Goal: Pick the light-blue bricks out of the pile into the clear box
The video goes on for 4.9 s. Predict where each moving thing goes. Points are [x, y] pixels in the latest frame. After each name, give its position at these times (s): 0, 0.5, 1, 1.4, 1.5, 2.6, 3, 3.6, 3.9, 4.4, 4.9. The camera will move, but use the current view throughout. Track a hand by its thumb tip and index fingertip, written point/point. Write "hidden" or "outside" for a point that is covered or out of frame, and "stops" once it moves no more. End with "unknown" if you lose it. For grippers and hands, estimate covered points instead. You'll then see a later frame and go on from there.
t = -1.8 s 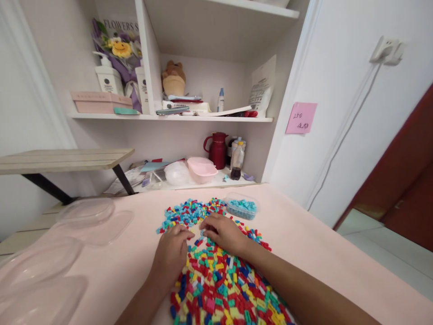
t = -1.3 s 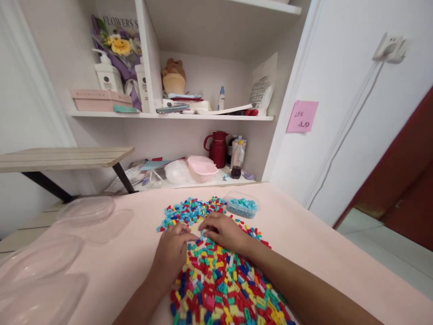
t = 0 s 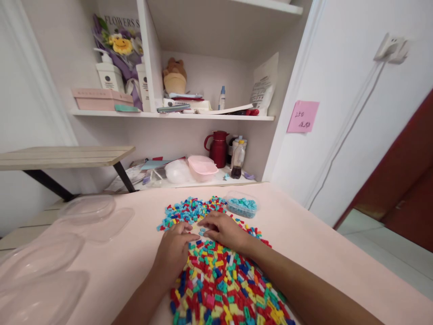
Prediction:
light-blue brick: [202, 232] [205, 232] [206, 232] [204, 229] [202, 230] [205, 232] [214, 216] [245, 195] hidden hidden hidden
left hand: [183, 242]/[200, 240] [184, 243]/[202, 239] [183, 240]/[198, 240] [183, 241]/[198, 240] [183, 241]/[198, 240] [184, 238]/[199, 238] [182, 237]/[194, 239] [162, 230]/[171, 226] [157, 229]/[167, 225] [176, 235]/[189, 224] [179, 236]/[193, 230]
right hand: [207, 234]/[198, 227] [205, 236]/[200, 230] [206, 233]/[206, 232] [205, 229]/[203, 231] [204, 230]/[202, 232] [207, 234]/[203, 234] [220, 215]/[217, 214] [248, 195]/[245, 196] [241, 197]/[232, 193] [205, 227]/[195, 220] [207, 230]/[196, 228]

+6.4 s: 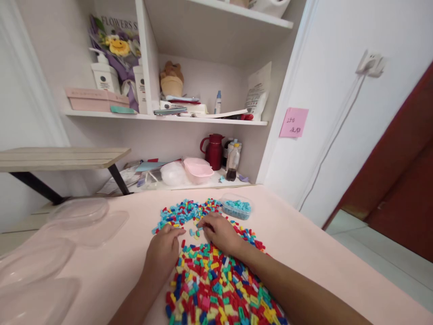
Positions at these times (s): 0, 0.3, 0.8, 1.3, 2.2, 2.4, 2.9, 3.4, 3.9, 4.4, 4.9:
light-blue brick: [198, 233] [198, 233] [198, 233] [198, 224] [198, 224] [199, 227] [197, 230] [197, 231] [197, 232] [202, 224] [230, 191]
left hand: [173, 236]/[185, 233] [173, 237]/[185, 234] [174, 238]/[187, 236] [174, 238]/[187, 237] [175, 239]/[188, 238] [175, 240]/[189, 238] [176, 241]/[190, 237] [179, 243]/[196, 238] [180, 241]/[196, 237] [177, 238]/[190, 236] [174, 237]/[186, 236]
right hand: [208, 229]/[199, 229] [205, 231]/[198, 231] [203, 228]/[199, 229] [205, 221]/[201, 223] [205, 224]/[199, 223] [203, 228]/[197, 228] [201, 231]/[193, 228] [201, 235]/[193, 230] [201, 235]/[198, 236] [207, 222]/[205, 225] [231, 194]/[231, 195]

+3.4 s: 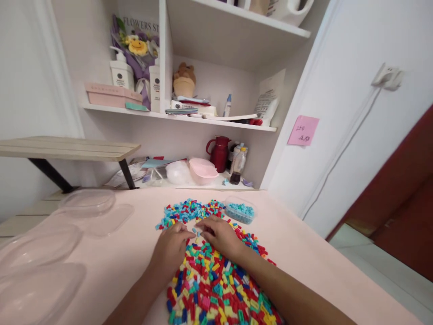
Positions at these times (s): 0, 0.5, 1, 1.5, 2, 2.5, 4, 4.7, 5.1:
light-blue brick: [200, 230] [200, 231] [205, 223] [235, 194] hidden hidden hidden hidden hidden
light-blue brick: [195, 231] [195, 231] [195, 231] [195, 231] [195, 231] [191, 227] [244, 195] hidden hidden
left hand: [182, 240]/[199, 237] [184, 238]/[199, 236] [181, 235]/[193, 234] [178, 234]/[190, 233] [176, 228]/[184, 227] [162, 226]/[171, 221] [150, 225]/[158, 219] stops
right hand: [204, 234]/[196, 228] [205, 235]/[201, 235] [211, 222]/[209, 225] [237, 196]/[236, 197] [245, 197]/[243, 192] [200, 234]/[190, 229] [248, 198]/[244, 194] [233, 219]/[226, 213] [229, 220]/[222, 217]

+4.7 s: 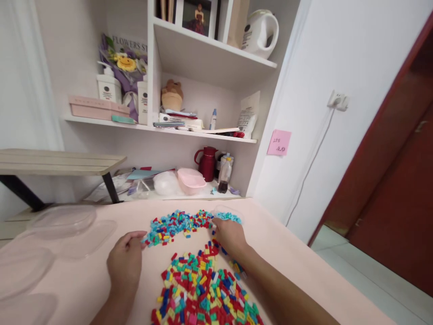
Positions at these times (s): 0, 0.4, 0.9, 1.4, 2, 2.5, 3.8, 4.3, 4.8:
left hand: [136, 241]/[145, 235] [136, 242]/[145, 236] [137, 242]/[145, 236] [137, 242]/[146, 235] [145, 242]/[154, 237] [145, 242]/[153, 237] [139, 240]/[145, 233] [135, 241]/[142, 233] [133, 244]/[142, 236]
right hand: [220, 229]/[213, 224] [216, 231]/[210, 228] [209, 230]/[205, 231] [209, 230]/[207, 229] [211, 230]/[206, 232] [207, 233]/[202, 234] [236, 210]/[231, 204] [208, 231]/[204, 228] [207, 234]/[204, 238]

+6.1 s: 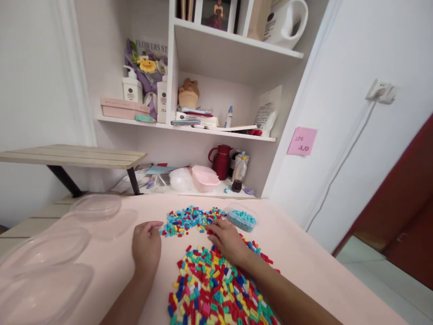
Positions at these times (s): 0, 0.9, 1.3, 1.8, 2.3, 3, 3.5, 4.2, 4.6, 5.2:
left hand: [153, 230]/[162, 225] [162, 234]/[173, 227] [176, 240]/[191, 234] [169, 233]/[178, 229] [173, 235]/[183, 228] [183, 237]/[192, 232] [179, 234]/[187, 233] [179, 236]/[188, 236] [181, 234]/[188, 235] [183, 234]/[188, 234]
right hand: [211, 235]/[205, 231] [211, 232]/[204, 225] [206, 238]/[199, 229] [204, 243]/[200, 245] [208, 239]/[205, 245] [203, 239]/[198, 239] [203, 241]/[197, 240] [205, 237]/[203, 240] [211, 221]/[211, 225] [213, 221]/[210, 222]

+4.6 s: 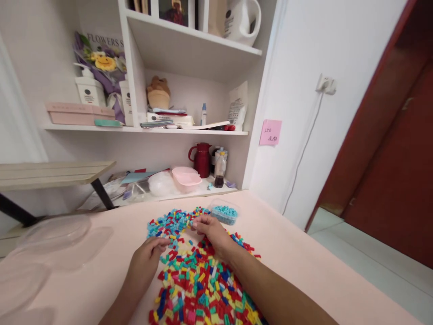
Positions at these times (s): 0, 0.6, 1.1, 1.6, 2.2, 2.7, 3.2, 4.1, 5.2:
right hand: [192, 225]/[193, 229] [195, 224]/[192, 226] [231, 199]/[229, 200] [234, 202]/[228, 201] [227, 206]/[220, 208] [230, 211]/[223, 209] [228, 211]/[224, 207] [230, 210]/[225, 210] [205, 228]/[206, 231]

